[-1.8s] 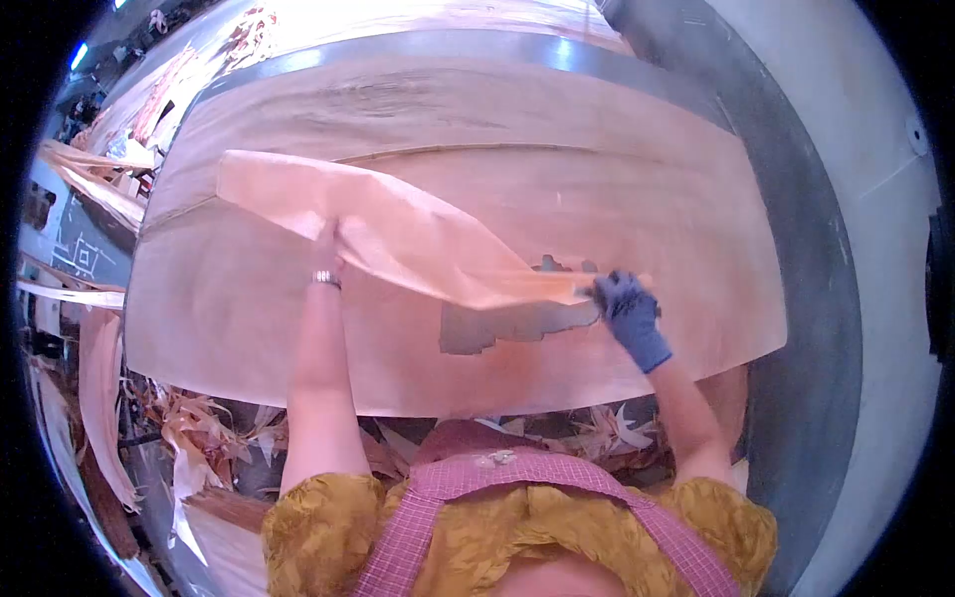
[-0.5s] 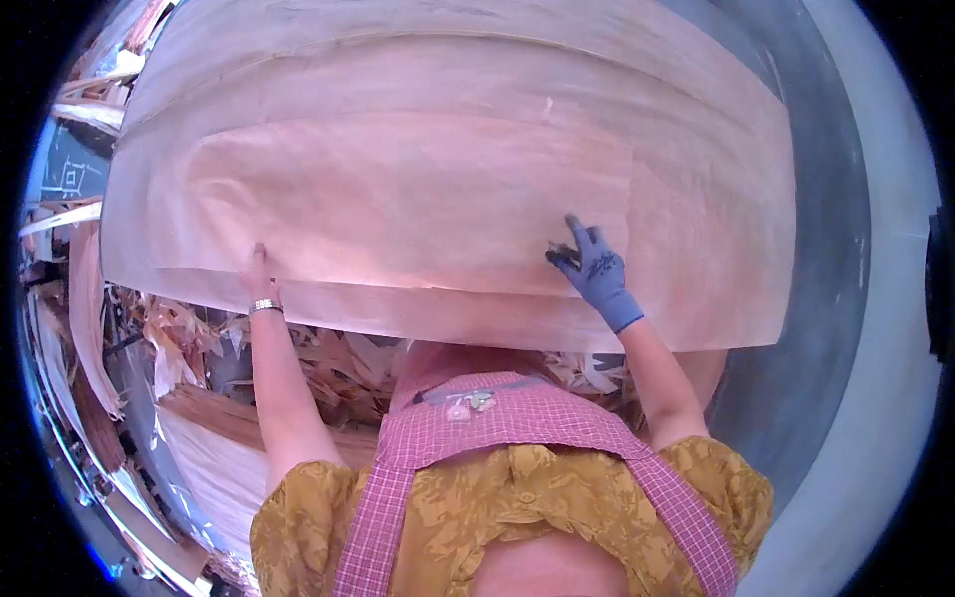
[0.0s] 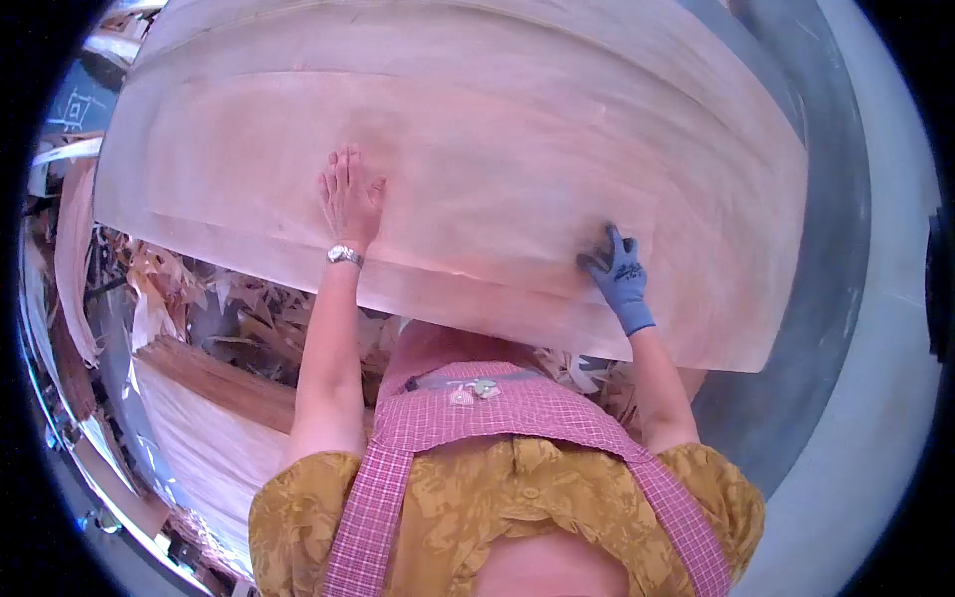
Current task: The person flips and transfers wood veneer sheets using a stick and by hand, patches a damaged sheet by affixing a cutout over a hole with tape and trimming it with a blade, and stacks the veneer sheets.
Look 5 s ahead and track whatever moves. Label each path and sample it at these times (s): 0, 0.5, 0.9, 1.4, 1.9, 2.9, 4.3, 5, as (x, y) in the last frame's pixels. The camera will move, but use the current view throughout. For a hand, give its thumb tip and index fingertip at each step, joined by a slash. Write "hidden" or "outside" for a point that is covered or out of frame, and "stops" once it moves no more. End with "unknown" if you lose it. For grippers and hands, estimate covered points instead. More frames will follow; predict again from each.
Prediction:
cutting blade: (600, 251) (377, 184) (354, 184) (434, 264) (516, 279) (346, 154) (621, 179) (630, 279)
left hand: (379, 177)/(357, 147) (341, 181)/(331, 154) (338, 185)/(337, 160) (343, 180)/(340, 161) (420, 192)/(419, 166) (420, 196)/(409, 171) (494, 154)/(495, 109) (628, 259)/(645, 233)
right hand: (582, 259)/(610, 226) (386, 203)/(395, 195) (368, 213)/(371, 195) (456, 282)/(450, 262) (537, 293)/(527, 280) (363, 144)/(359, 140) (631, 190)/(631, 181) (632, 304)/(640, 289)

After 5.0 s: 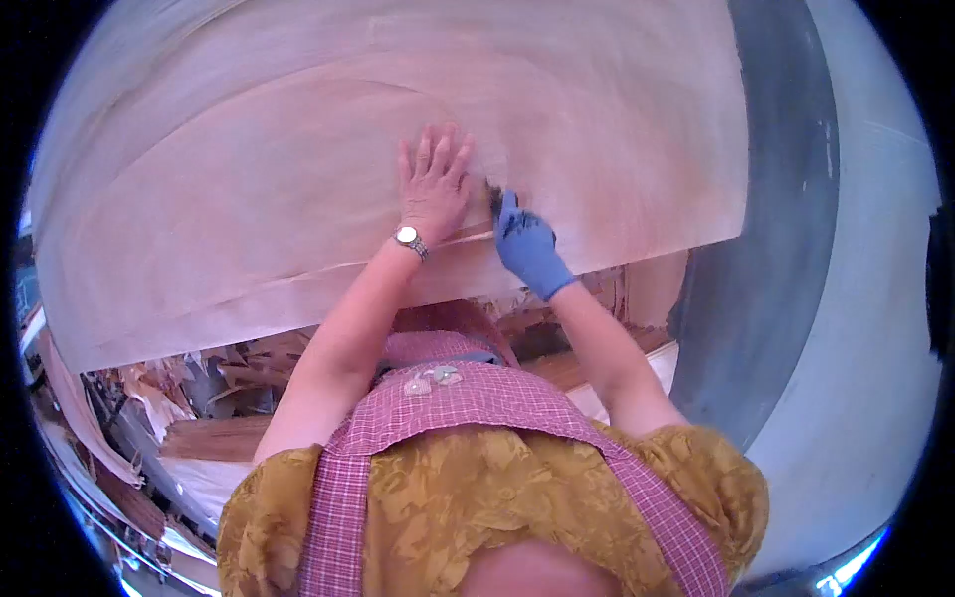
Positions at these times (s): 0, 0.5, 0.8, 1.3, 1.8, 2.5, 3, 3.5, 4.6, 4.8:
small wood veneer sheet: (298, 187) (298, 187) (226, 202) (211, 237) (191, 249) (183, 20) (159, 73) stops
cutting blade: (494, 194) (480, 188) (336, 204) (338, 194) (339, 195) (339, 194) (334, 193) (467, 288) (106, 354) (60, 352)
oval veneer patch: hidden hidden (274, 189) (274, 189) (274, 189) (274, 189) (313, 186) (344, 187) hidden hidden
left hand: (467, 176)/(472, 137) (390, 164)/(375, 122) (147, 193)/(130, 165) (117, 192)/(119, 182) (100, 226)/(103, 223) (146, 46)/(142, 29) (249, 210)/(247, 155) (249, 215)/(248, 160) unknown
right hand: (506, 222)/(513, 200) (473, 201)/(473, 190) (344, 207)/(348, 190) (341, 193)/(341, 176) (345, 195)/(349, 172) (351, 199)/(353, 172) (350, 196)/(351, 178) (469, 293)/(478, 279) (103, 357)/(115, 358) (58, 356)/(64, 352)

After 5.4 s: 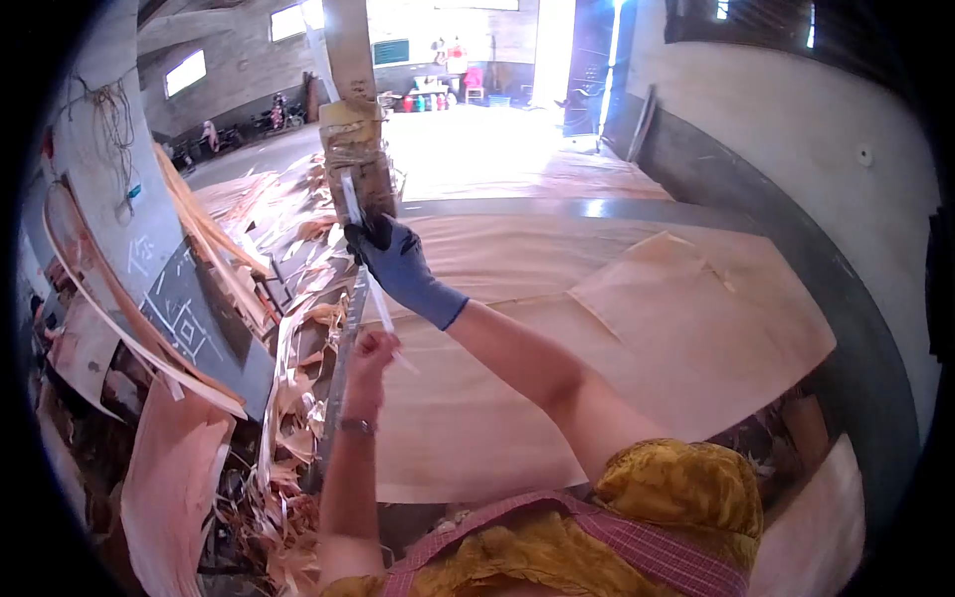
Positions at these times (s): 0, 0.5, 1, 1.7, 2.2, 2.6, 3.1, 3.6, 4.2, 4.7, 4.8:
cutting blade: (363, 224) (437, 342) (606, 373) (720, 410) (708, 393) (736, 369) (761, 384) (777, 358) (755, 320) (743, 320) (745, 319)
white tape strip: (380, 306) (413, 329) (588, 457) (700, 408) (691, 382) (725, 362) (752, 385) (770, 355) (754, 324) (739, 325) (743, 323)
left hand: (394, 342)/(395, 344) (387, 382)/(388, 372) (554, 345)/(571, 344) (690, 380)/(683, 382) (684, 360)/(681, 352) (691, 375)/(691, 362) (753, 381)/(756, 364) (770, 363)/(771, 351) (753, 343)/(753, 329) (736, 332)/(734, 316) (736, 329)/(734, 315)
right hand: (359, 239)/(364, 239) (424, 347)/(427, 353) (585, 394)/(585, 378) (716, 416)/(709, 418) (705, 396)/(702, 401) (736, 372)/(735, 371) (758, 389)/(756, 391) (774, 359)/(772, 362) (757, 322)/(753, 324) (742, 324)/(741, 329) (743, 323)/(742, 327)

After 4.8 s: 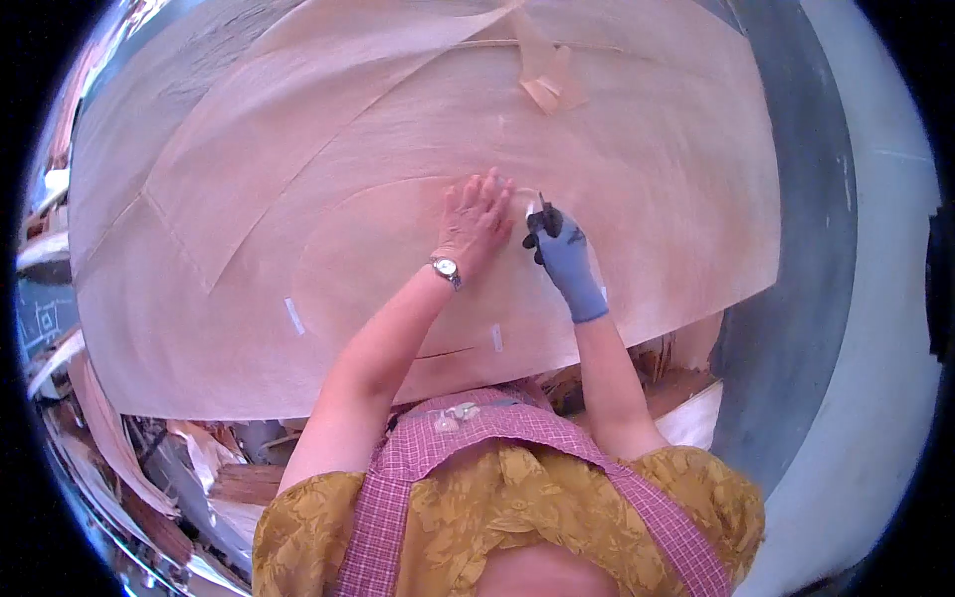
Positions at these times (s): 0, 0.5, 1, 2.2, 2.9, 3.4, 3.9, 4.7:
small wood veneer sheet: (269, 119) (269, 119) (269, 119) (269, 119) (366, 190) (382, 176) outside (347, 81)
large wood veneer sheet: (425, 149) (425, 149) (425, 149) (378, 156) (434, 255) (332, 215) stops
cutting blade: (543, 206) (370, 177) (312, 296) (653, 258) (527, 215) (517, 173) outside (475, 136)
white tape strip: (530, 213) (415, 247) (305, 324) (363, 462) (344, 484) (205, 461) (150, 208) (213, 309)
left hand: (504, 221)/(510, 183) (352, 232)/(347, 202) (346, 213)/(346, 188) (301, 368)/(266, 354) (339, 384)/(302, 350) (200, 280)/(199, 270) unknown
right hand: (525, 217)/(524, 222) (364, 202)/(370, 204) (316, 322)/(312, 304) (649, 273)/(659, 252) (548, 227)/(548, 194) (507, 211)/(512, 148) outside (497, 129)/(488, 115)

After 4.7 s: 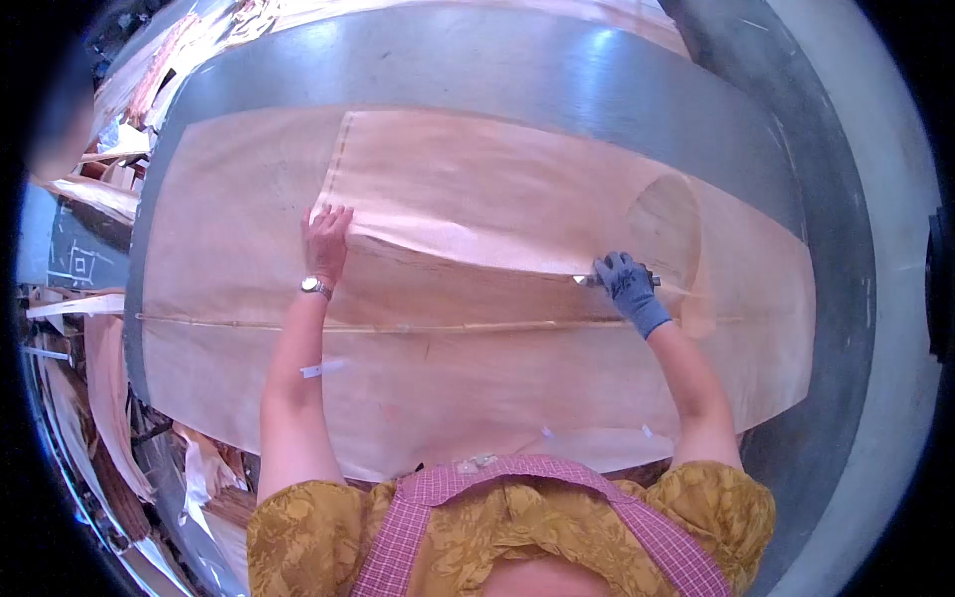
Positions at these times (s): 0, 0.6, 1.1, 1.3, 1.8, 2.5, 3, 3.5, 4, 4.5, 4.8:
small wood veneer sheet: (477, 194) (462, 204) (452, 195) stops
cutting blade: (586, 279) (389, 174) (341, 166) (338, 169) (348, 218) (482, 260) (551, 191) (357, 145) (557, 162) (616, 279) (637, 265)
white tape strip: (321, 369) (316, 383) (331, 315) (332, 316) (344, 317) (349, 321) (350, 325) (346, 315) (336, 288) (426, 294) (419, 295)
left hand: (339, 223)/(350, 209) (337, 237)/(343, 216) (329, 182)/(329, 167) (327, 184)/(330, 162) (331, 182)/(333, 162) (399, 201)/(376, 165) (400, 201)/(377, 167) (385, 175)/(354, 148) (381, 178)/(365, 133) (510, 209)/(518, 165) (517, 206)/(520, 160)
right hand: (604, 277)/(600, 264) (406, 188)/(408, 179) (349, 183)/(356, 172) (341, 185)/(348, 172) (354, 239)/(363, 227) (503, 265)/(498, 262) (563, 206)/(553, 198) (367, 151)/(367, 148) (562, 164)/(560, 161) (624, 289)/(627, 282) (634, 270)/(641, 260)

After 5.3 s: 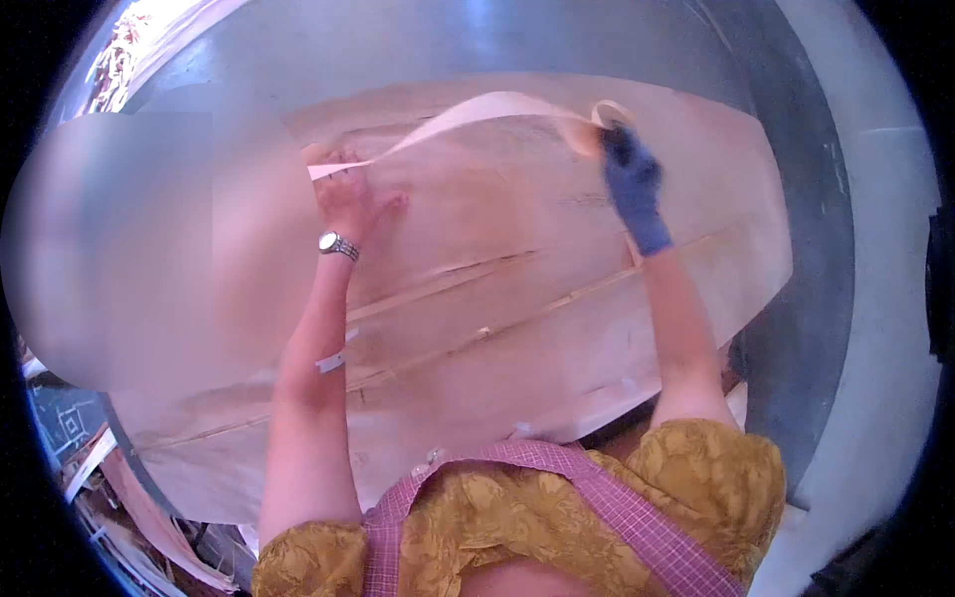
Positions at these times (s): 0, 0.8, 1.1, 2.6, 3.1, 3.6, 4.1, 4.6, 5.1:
small wood veneer sheet: (391, 216) (380, 214) (367, 226) stops
cutting blade: (609, 134) (545, 227) (646, 188) (416, 399) (444, 389) (430, 392) (462, 419) (586, 252) (598, 249)
white tape strip: (331, 361) (336, 351) (337, 357) (367, 457) (381, 461) (352, 443) (428, 464) (554, 261) (562, 254)
long thin veneer offcut: (492, 104) (512, 298) (507, 472) stops
left hand: (401, 198)/(354, 154) (403, 197)/(354, 144) (399, 200)/(352, 146) (214, 244)/(263, 181) (223, 237)/(262, 196) (259, 209)/(292, 184) (448, 244)/(450, 208) (501, 279)/(508, 247) (514, 282)/(528, 252)
right hand: (612, 144)/(616, 135) (540, 235)/(563, 204) (625, 203)/(636, 195) (425, 467)/(389, 424) (444, 444)/(431, 427) (420, 449)/(401, 405) (477, 455)/(472, 453) (565, 271)/(561, 273) (573, 266)/(566, 265)

